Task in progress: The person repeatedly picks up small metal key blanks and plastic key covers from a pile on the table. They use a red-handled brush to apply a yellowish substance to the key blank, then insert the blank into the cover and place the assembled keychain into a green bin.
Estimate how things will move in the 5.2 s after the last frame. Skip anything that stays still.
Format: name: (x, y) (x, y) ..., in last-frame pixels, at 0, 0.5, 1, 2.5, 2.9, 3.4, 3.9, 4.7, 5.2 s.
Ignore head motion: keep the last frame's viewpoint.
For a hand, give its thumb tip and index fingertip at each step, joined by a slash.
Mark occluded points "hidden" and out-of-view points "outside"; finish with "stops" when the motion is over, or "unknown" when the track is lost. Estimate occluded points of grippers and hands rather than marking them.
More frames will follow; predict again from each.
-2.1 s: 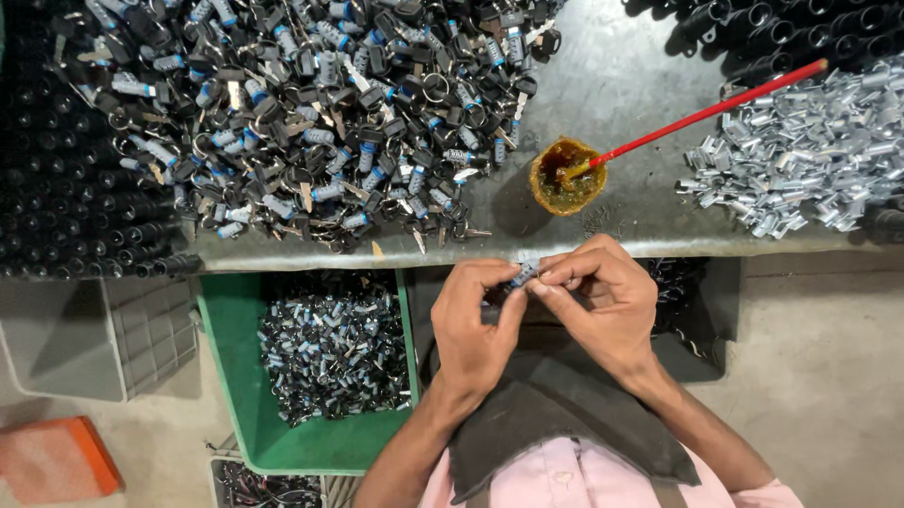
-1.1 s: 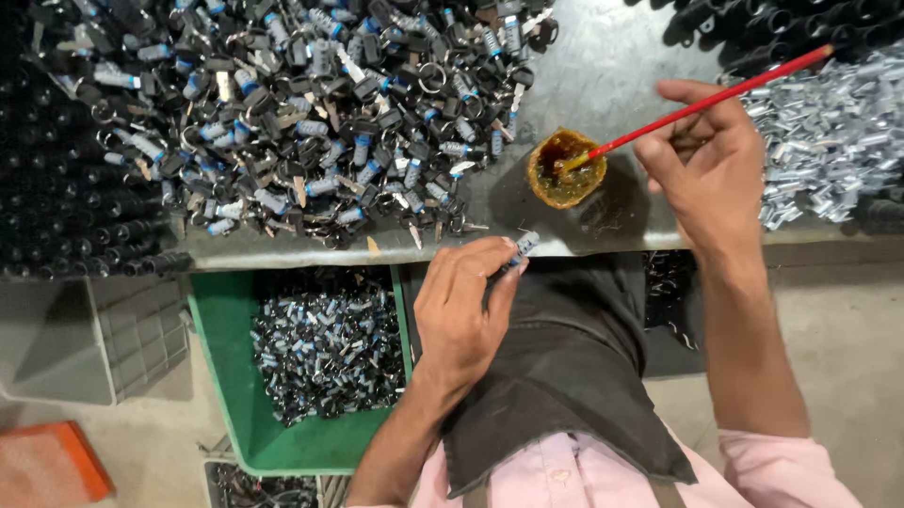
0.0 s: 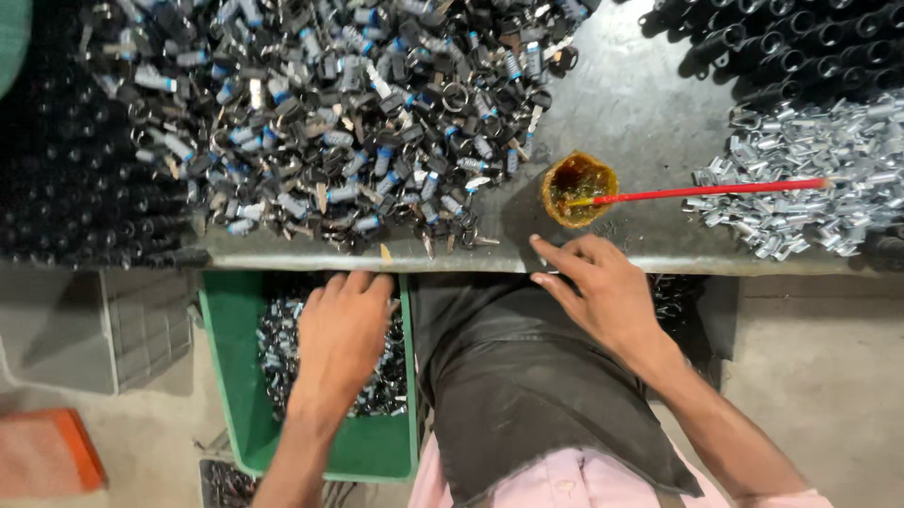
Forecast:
red-handled brush: (698, 190) (698, 190) (698, 190) (692, 195) (725, 233) (702, 177) stops
grey-blue lock cylinder with keys: hidden (483, 209) (536, 275) (537, 230) (541, 226) hidden hidden hidden hidden
grey-blue lock cylinder with keys: hidden hidden hidden hidden hidden hidden (468, 241) (549, 279) (556, 280)
left hand: (387, 304)/(382, 291) (474, 228)/(468, 214) (525, 287)/(540, 271) (525, 237)/(531, 230) (520, 229)/(532, 222) (485, 209)/(470, 211) (465, 243)/(475, 236) (539, 286)/(550, 274) (544, 288)/(557, 276)
right hand: (535, 282)/(532, 243) (554, 287)/(553, 278) (549, 291)/(555, 280) (663, 198)/(670, 182) (702, 219)/(703, 219) (622, 221)/(629, 191) (598, 286)/(603, 256) (570, 302)/(577, 294) (567, 295)/(576, 286)

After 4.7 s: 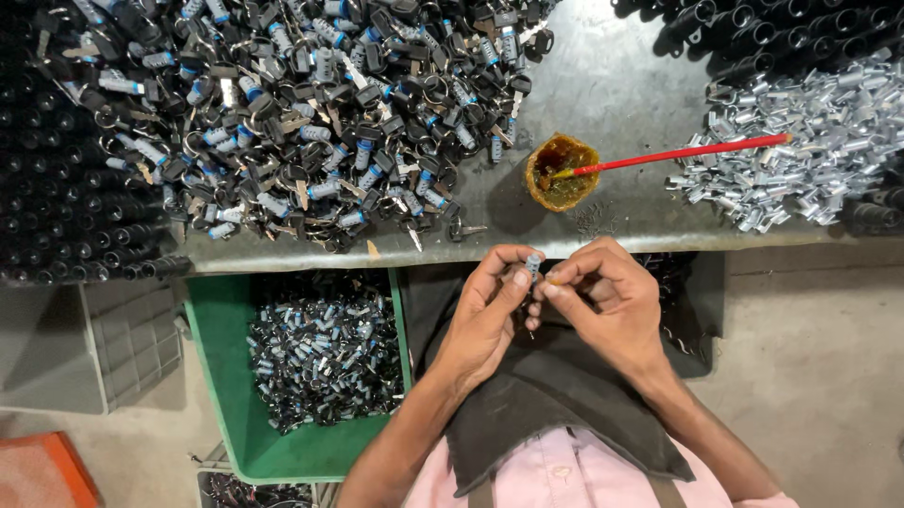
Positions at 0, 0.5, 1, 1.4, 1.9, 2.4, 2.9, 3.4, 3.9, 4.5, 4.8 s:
grey-blue lock cylinder with keys: (533, 265) (539, 266) (544, 273) (531, 264) (532, 260) (504, 269) hidden hidden hidden hidden hidden
grey-blue lock cylinder with keys: hidden hidden hidden hidden hidden hidden hidden (416, 193) (515, 259) (526, 236) (527, 248)
left hand: (523, 273)/(533, 261) (528, 274)/(540, 262) (528, 275)/(545, 269) (516, 269)/(522, 257) (520, 266)/(527, 257) (499, 275)/(511, 262) (432, 193)/(418, 186) (418, 202)/(402, 189) (541, 268)/(541, 262) (535, 237)/(523, 229) (524, 257)/(533, 238)
right hand: (555, 288)/(562, 279) (551, 280)/(560, 271) (549, 286)/(561, 275) (555, 285)/(557, 264) (574, 281)/(550, 258) (563, 287)/(539, 250) (621, 259)/(624, 234) (568, 246)/(573, 214) (578, 270)/(578, 256) (564, 264)/(569, 253) (552, 267)/(562, 259)

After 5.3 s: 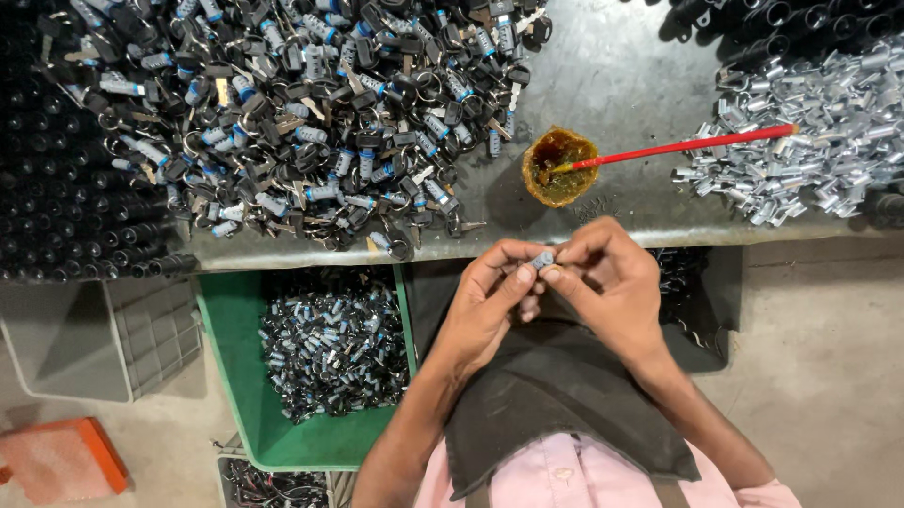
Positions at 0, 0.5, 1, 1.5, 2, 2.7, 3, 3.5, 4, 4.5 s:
red-handled brush: (674, 147) (674, 147) (674, 147) (674, 147) (674, 147) (674, 147) (674, 147) (674, 147) (674, 147) (686, 188)
grey-blue lock cylinder with keys: (542, 261) (549, 286) (558, 295) (556, 295) hidden hidden hidden hidden hidden hidden
grey-blue lock cylinder with keys: (436, 192) (436, 192) (436, 192) (436, 192) (436, 192) (474, 234) (510, 251) (524, 254) (540, 279) (512, 201)
left hand: (531, 268)/(545, 256) (538, 292)/(548, 281) (547, 297)/(557, 292) (543, 297)/(554, 294) (398, 274)/(392, 261) (484, 243)/(482, 221) (512, 268)/(494, 254) (521, 269)/(506, 258) (535, 281)/(519, 272) (507, 223)/(501, 200)
right hand: (548, 270)/(564, 255) (547, 310)/(557, 247) (557, 315)/(558, 257) (575, 301)/(566, 253) (539, 269)/(532, 231) (539, 272)/(542, 261) (529, 265)/(538, 255) (542, 263)/(554, 256) (561, 284)/(580, 227) (682, 178)/(686, 167)

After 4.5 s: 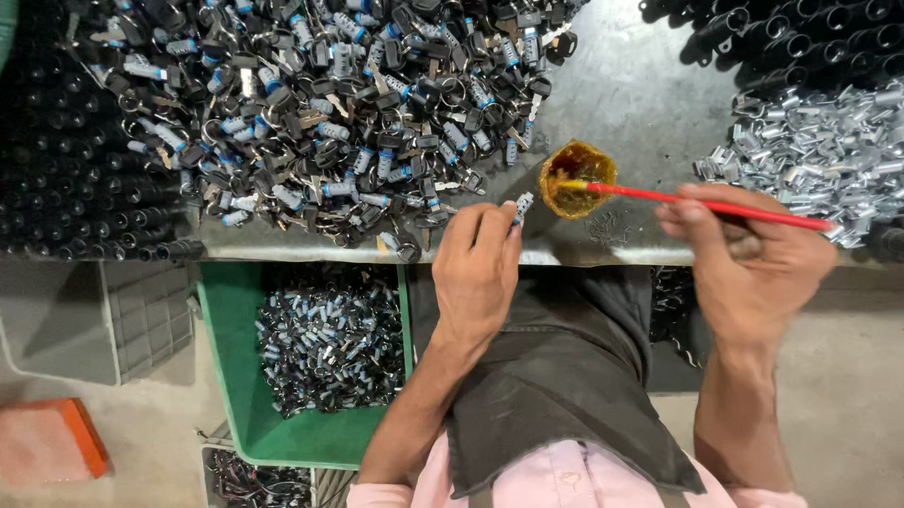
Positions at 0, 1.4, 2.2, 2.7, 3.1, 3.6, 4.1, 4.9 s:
red-handled brush: (696, 205) (679, 203) (679, 203) (679, 203) (679, 203) (679, 203) (679, 203) (673, 189)
grey-blue lock cylinder with keys: hidden (469, 229) (461, 242) (498, 276) (478, 260) (466, 252) (510, 275) (514, 229)
left hand: (514, 230)/(510, 207) (448, 238)/(442, 216) (457, 241)/(481, 242) (497, 279)/(497, 264) (488, 270)/(492, 247) (471, 263)/(489, 234) (497, 280)/(513, 267) (505, 247)/(508, 230)
right hand: (692, 193)/(696, 183) (568, 271)/(570, 231) (563, 280)/(571, 273) (529, 287)/(536, 279) (529, 292)/(538, 284) (526, 293)/(535, 285) (521, 290)/(527, 281) (648, 195)/(655, 181)

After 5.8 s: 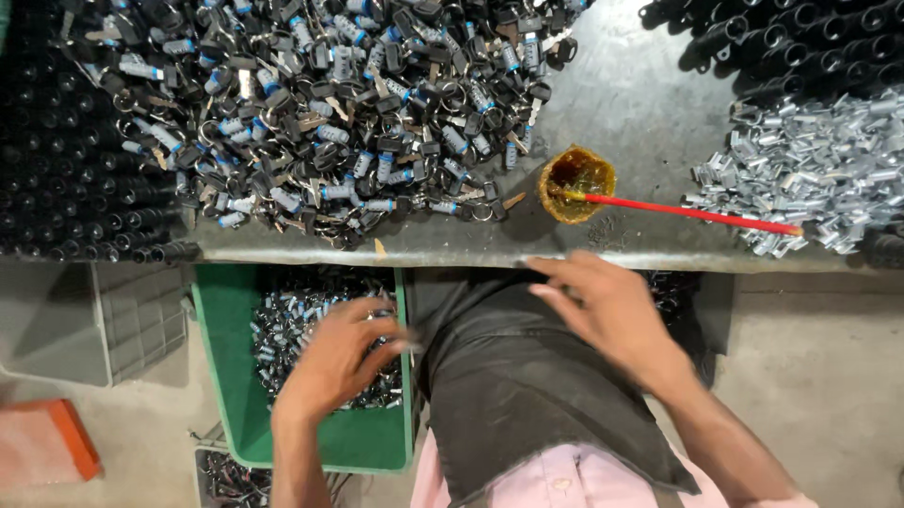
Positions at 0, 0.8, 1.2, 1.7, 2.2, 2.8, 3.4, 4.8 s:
red-handled brush: (681, 212) (681, 212) (681, 212) (681, 212) (681, 212) (681, 212) (725, 224) (694, 152)
grey-blue lock cylinder with keys: (444, 207) (452, 222) (398, 290) (395, 278) (479, 275) (507, 290) (533, 214) hidden
left hand: (409, 333)/(411, 323) (445, 231)/(433, 215) (376, 256)/(392, 287) (369, 255)/(413, 255) (476, 287)/(485, 269) (498, 291)/(520, 277) (507, 227)/(520, 222) (482, 251)/(508, 245)
right hand: (537, 289)/(535, 260) (485, 269)/(469, 237) (468, 272)/(457, 238) (463, 274)/(451, 242) (498, 289)/(501, 278) (519, 302)/(542, 270) (710, 214)/(702, 212) (593, 277)/(595, 240)

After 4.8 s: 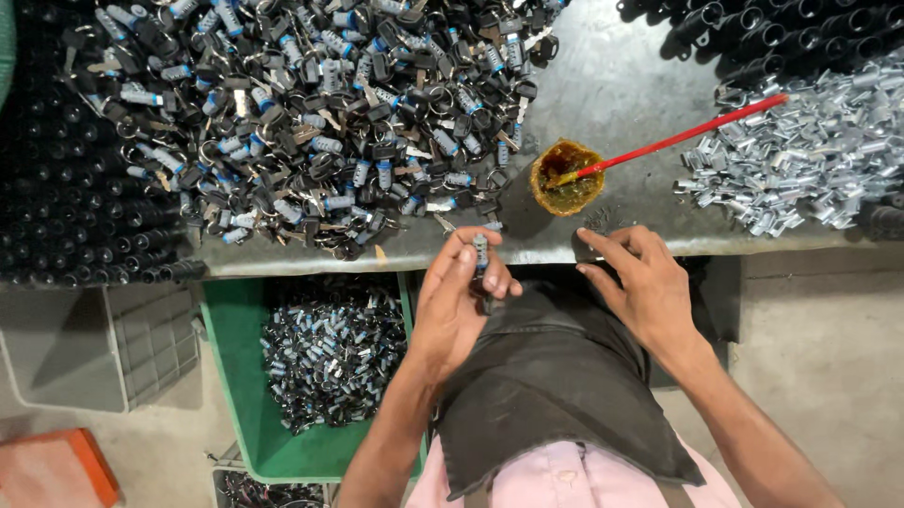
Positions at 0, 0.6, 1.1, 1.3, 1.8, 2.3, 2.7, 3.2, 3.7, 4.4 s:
red-handled brush: (670, 141) (670, 141) (670, 141) (670, 141) (670, 141) (670, 141) (656, 154) (701, 216) (666, 164) (666, 164)
grey-blue lock cylinder with keys: (480, 253) (408, 314) hidden hidden hidden hidden hidden hidden hidden hidden
grey-blue lock cylinder with keys: (490, 226) (490, 226) (490, 226) (488, 226) (497, 270) (515, 272) (510, 231) (517, 223) hidden hidden
grey-blue lock cylinder with keys: (439, 205) (439, 205) (439, 205) (439, 205) (439, 205) (439, 205) (439, 205) (439, 205) (441, 202) (464, 278)
left hand: (469, 250)/(495, 243) (428, 305)/(413, 304) (401, 331)/(391, 315) (487, 251)/(479, 222) (481, 268)/(502, 264) (493, 267)/(519, 266) (505, 250)/(507, 232) (499, 228)/(513, 212) (429, 221)/(435, 200) (434, 242)/(453, 248)
right hand: (584, 271)/(582, 234) (594, 266)/(583, 247) (605, 268)/(602, 257) (580, 264)/(579, 255) (512, 281)/(518, 272) (522, 286)/(539, 257) (647, 167)/(653, 148) (684, 198)/(682, 198) (580, 274)/(574, 244) (573, 276)/(577, 267)

